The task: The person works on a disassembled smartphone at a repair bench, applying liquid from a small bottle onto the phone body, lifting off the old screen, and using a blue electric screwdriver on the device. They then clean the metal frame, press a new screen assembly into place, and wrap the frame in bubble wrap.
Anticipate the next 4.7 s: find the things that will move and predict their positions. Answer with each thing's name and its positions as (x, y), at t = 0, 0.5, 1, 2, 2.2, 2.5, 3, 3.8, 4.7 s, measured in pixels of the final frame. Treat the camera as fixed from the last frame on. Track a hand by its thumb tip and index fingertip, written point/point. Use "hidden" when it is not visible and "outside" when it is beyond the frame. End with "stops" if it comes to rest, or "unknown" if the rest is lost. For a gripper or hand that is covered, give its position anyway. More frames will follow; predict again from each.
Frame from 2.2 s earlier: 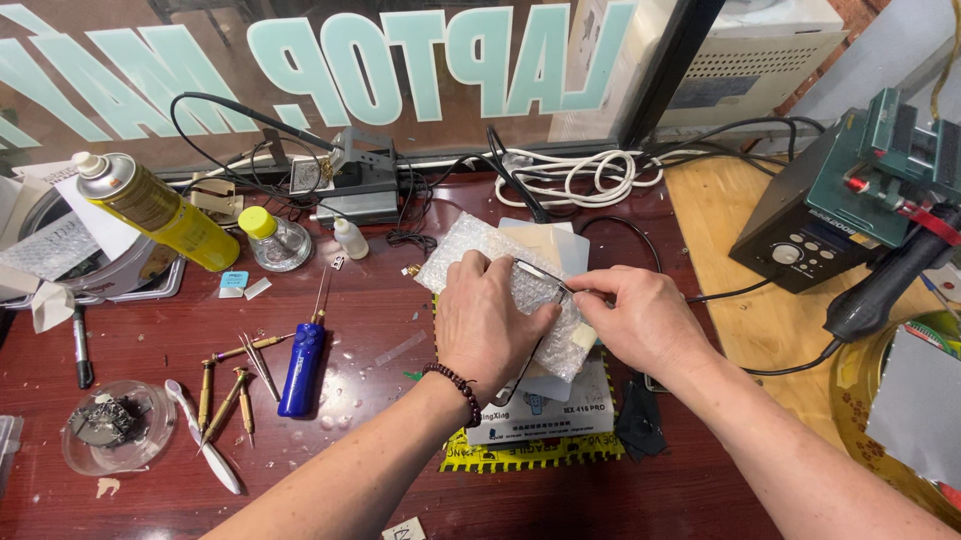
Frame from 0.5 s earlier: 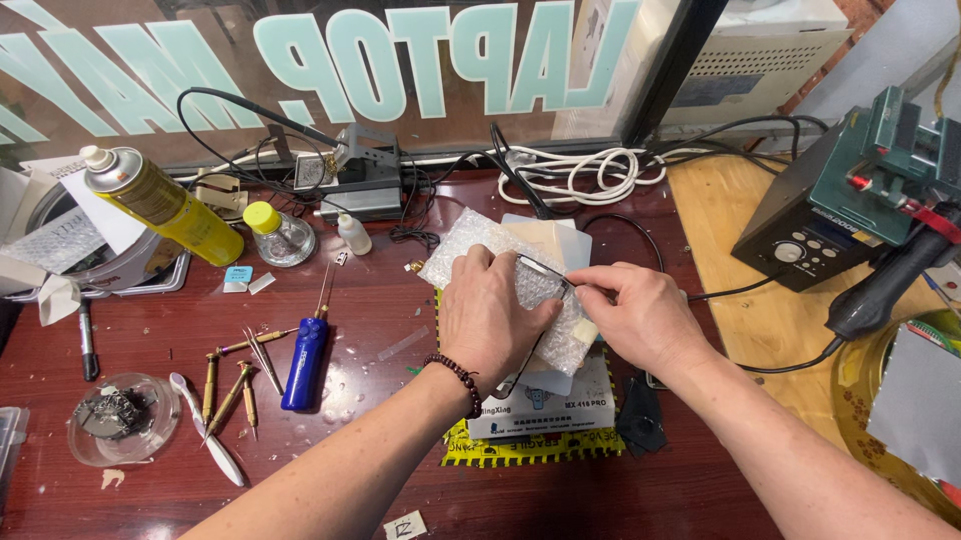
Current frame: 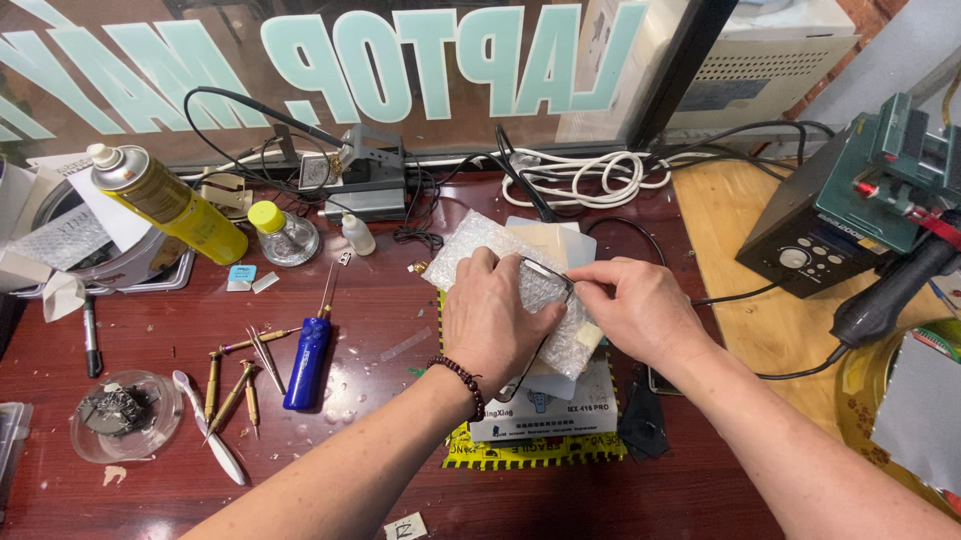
thin rectangular phone frame: (526, 324) (523, 324) (525, 322) (520, 321) (507, 305) (532, 295) (538, 298) (517, 332) (504, 321)
metal craft knife: (575, 282) (584, 271) (627, 303) (635, 312) (654, 316) (659, 303) (660, 297) (607, 291) (591, 286)
left hand: (558, 312)/(517, 270) (556, 311)/(515, 268) (558, 310)/(517, 269) (549, 300)/(516, 259) (518, 257)/(515, 242) (523, 233)/(520, 215) (531, 233)/(530, 212) (517, 271)/(505, 251) (501, 254)/(507, 247)
right hand: (581, 286)/(574, 272) (560, 276)/(572, 274) (569, 270)/(571, 286) (574, 268)/(580, 280) (593, 254)/(588, 269) (608, 237)/(599, 243) (606, 233)/(606, 234) (557, 283)/(566, 287) (564, 290)/(561, 265)

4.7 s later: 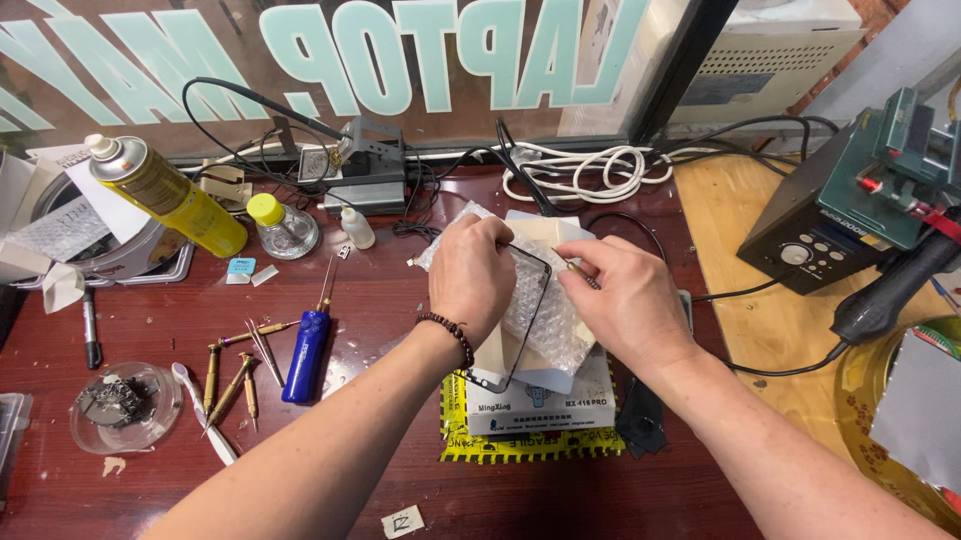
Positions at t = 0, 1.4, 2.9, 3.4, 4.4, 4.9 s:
thin rectangular phone frame: (503, 315) (513, 298) (522, 292) (493, 294) stops
metal craft knife: (590, 280) hidden hidden (461, 230) (396, 346) (396, 346)
metal tweezers: (264, 353) (264, 353) (264, 353) (264, 353) (409, 275) (507, 222)
left hand: (501, 248)/(506, 241) (540, 296)/(540, 275) (547, 289)/(546, 267) (479, 235)/(467, 218) (268, 319)/(240, 307) (507, 222)/(492, 216)
right hand: (563, 284)/(560, 259) (564, 271)/(557, 259) (577, 225)/(577, 220) (462, 182)/(456, 186) (562, 179)/(549, 173) (526, 247)/(514, 212)

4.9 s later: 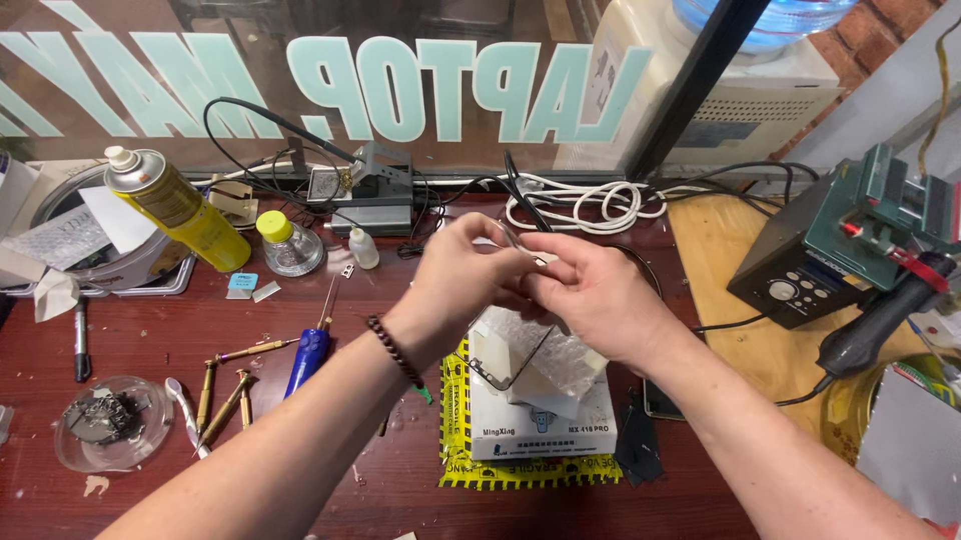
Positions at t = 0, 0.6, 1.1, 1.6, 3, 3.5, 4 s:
thin rectangular phone frame: (518, 333) (541, 311) (532, 304) (533, 301) (531, 306) (536, 314) (528, 326)
metal tweezers: (526, 255) (570, 259) (549, 262) (549, 262) (561, 271) (589, 294) (596, 302)
left hand: (522, 254)/(506, 247) (575, 317)/(528, 283) (569, 315)/(524, 279) (568, 315)/(525, 279) (572, 317)/(525, 280) (574, 316)/(526, 286) (546, 287)/(527, 260)
right hand: (539, 279)/(527, 244) (566, 268)/(561, 261) (549, 268)/(548, 260) (549, 269)/(545, 262) (559, 279)/(556, 275) (586, 300)/(583, 296) (586, 304)/(581, 302)

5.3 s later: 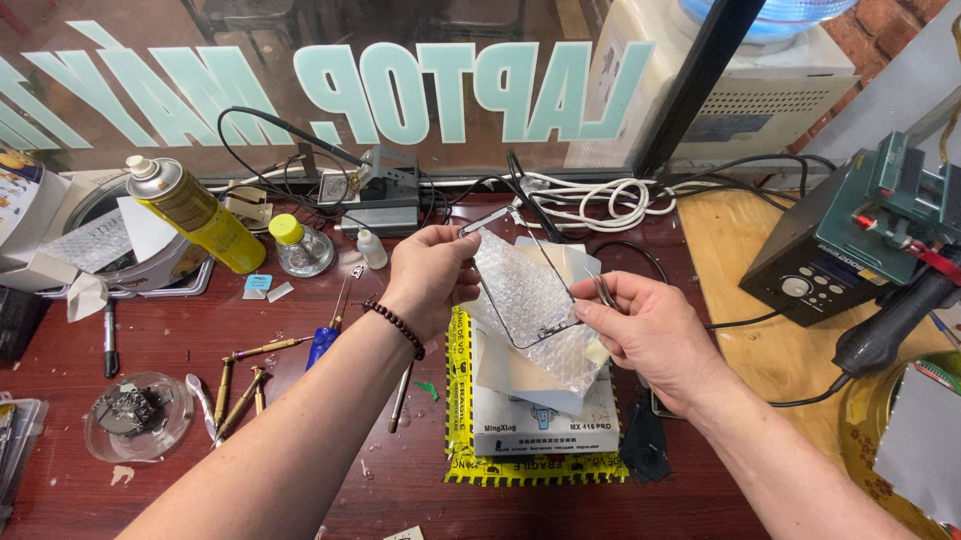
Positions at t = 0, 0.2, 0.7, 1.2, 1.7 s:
thin rectangular phone frame: (521, 276) (521, 277) (525, 272) (539, 272) (548, 282)
metal tweezers: (607, 297) (610, 296) (613, 292) (628, 284) (640, 297)
left hand: (477, 236)/(470, 240) (475, 238)/(472, 241) (472, 238)/(475, 238) (476, 252)/(480, 242) (484, 262)/(482, 261)
right hand: (579, 310)/(570, 298) (580, 306)/(570, 295) (587, 303)/(577, 291) (607, 296)/(593, 287) (624, 306)/(610, 303)

